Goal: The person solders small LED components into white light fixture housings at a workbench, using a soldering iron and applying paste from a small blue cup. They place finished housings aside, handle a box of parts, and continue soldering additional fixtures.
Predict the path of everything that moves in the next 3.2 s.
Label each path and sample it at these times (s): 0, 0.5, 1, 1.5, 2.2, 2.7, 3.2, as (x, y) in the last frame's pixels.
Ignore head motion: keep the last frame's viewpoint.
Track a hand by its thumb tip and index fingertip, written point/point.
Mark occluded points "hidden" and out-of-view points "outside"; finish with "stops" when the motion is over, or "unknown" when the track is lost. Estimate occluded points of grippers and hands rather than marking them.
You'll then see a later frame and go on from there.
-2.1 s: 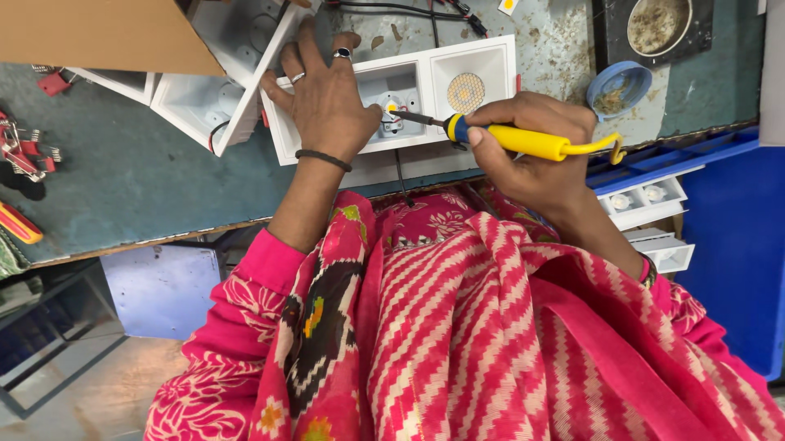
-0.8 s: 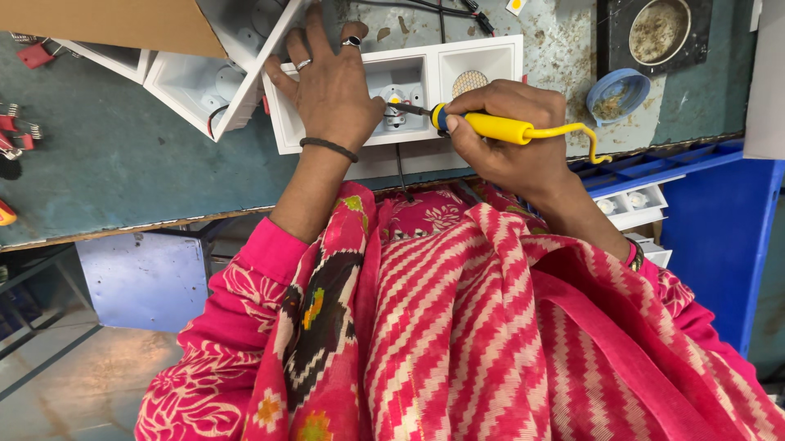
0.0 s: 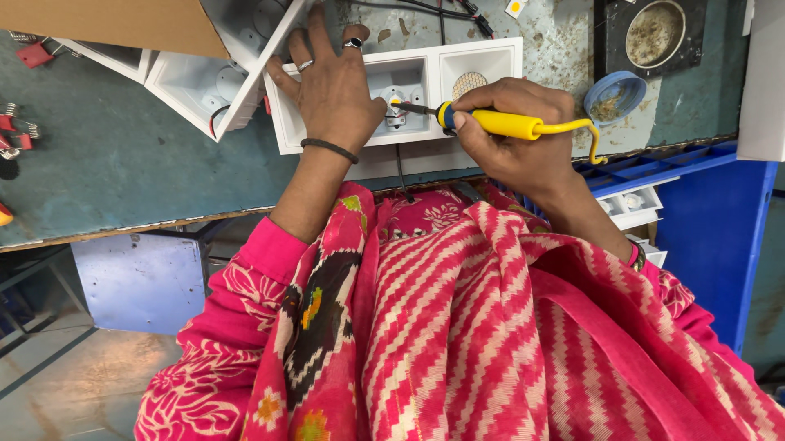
yellow and blue soldering iron: (487, 121) (579, 134) (700, 191) (702, 183) (748, 150) (748, 148) (764, 155)
white housing with one mesh lens: (395, 96) (395, 96) (377, 95) (377, 91) (377, 102) stops
left hand: (372, 109)/(362, 35) (374, 110)/(362, 39) (379, 103)/(348, 36) (371, 92)/(348, 36) (365, 143)/(368, 96) (367, 139)/(371, 119) (378, 174)/(391, 111)
right hand: (456, 113)/(463, 108) (576, 118)/(574, 118) (715, 183)/(712, 182) (719, 179)/(722, 177) (773, 146)/(760, 142) (780, 157)/(767, 149) outside

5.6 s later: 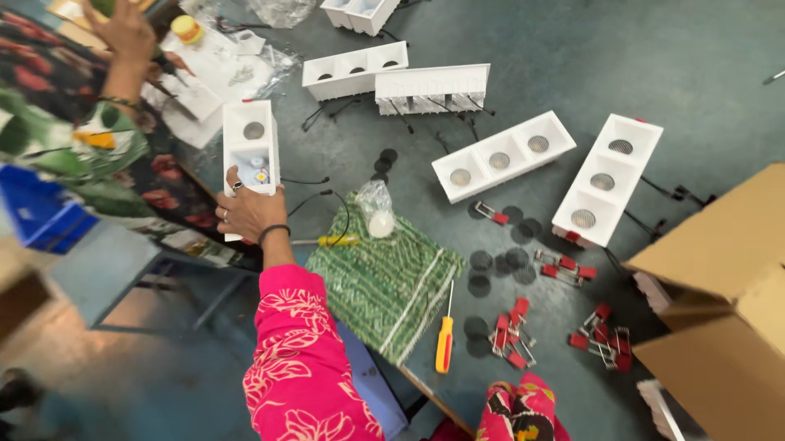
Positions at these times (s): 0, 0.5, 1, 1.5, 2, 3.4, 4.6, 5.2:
white housing with one mesh lens: (250, 165) (270, 162) (256, 168) (256, 168) (256, 168) hidden hidden hidden
left hand: (279, 182)/(223, 158) (285, 159)/(233, 114) (292, 147)/(280, 130) (380, 310)/(386, 310) outside/(588, 412) (748, 367)/(752, 333) outside outside

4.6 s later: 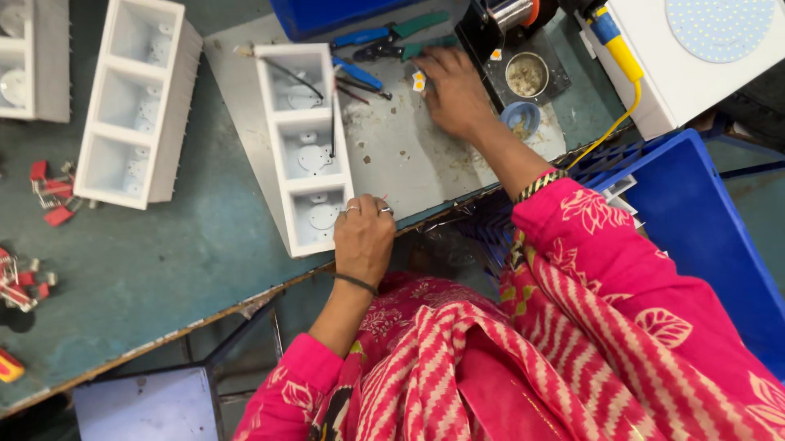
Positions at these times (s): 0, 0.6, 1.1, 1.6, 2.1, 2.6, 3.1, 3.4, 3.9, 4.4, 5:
white housing with loose wires: (307, 147) (322, 153) (311, 165) (312, 167) (312, 158) (315, 158) (319, 158) (321, 161) (313, 182) stops
small blue paste cup: (520, 119) (520, 119) (520, 119) (520, 119) (520, 119) (520, 119) (471, 153) (427, 177) (360, 210) (367, 214) (371, 203)
yellow-dot LED chip: (418, 86) (422, 175) (423, 192) (415, 198) (377, 201) (377, 201) (377, 201) (377, 201) hidden hidden hidden
left hand: (378, 217)/(375, 208) (349, 203)/(347, 196) (347, 216)/(345, 210) (354, 217)/(349, 214) (344, 224)/(340, 220) (341, 231)/(336, 225) (344, 238)/(340, 237) (342, 239)/(339, 240) (351, 237)/(350, 231) (352, 233)/(349, 233) (355, 224)/(354, 225)
right hand: (410, 80)/(394, 36) (426, 178)/(408, 162) (428, 207)/(439, 195) (416, 202)/(427, 193) (497, 163)/(577, 135) (466, 195)/(531, 147) (459, 187)/(510, 116) (425, 203)/(465, 143) (380, 227)/(376, 185) (386, 231)/(384, 187) (387, 224)/(388, 176)

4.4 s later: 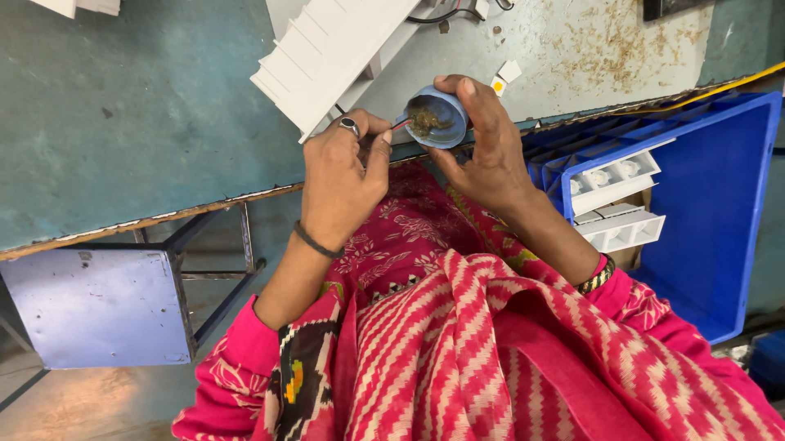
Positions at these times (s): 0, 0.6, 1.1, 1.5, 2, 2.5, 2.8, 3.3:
small blue paste cup: (435, 119) (445, 103) (451, 103) (447, 100) (437, 99) stops
left hand: (385, 135)/(381, 134) (392, 124)/(389, 125) (395, 121)/(390, 124) (392, 123)/(383, 128) (400, 125)/(394, 128) (403, 124)/(391, 127) (401, 123)/(390, 124) (397, 127)/(389, 128)
right hand: (423, 141)/(463, 83) (427, 132)/(474, 67) (433, 133)/(480, 67) (427, 130)/(477, 66) (423, 128)/(469, 66) (420, 130)/(457, 76) (421, 130)/(460, 76) (421, 129)/(465, 72)

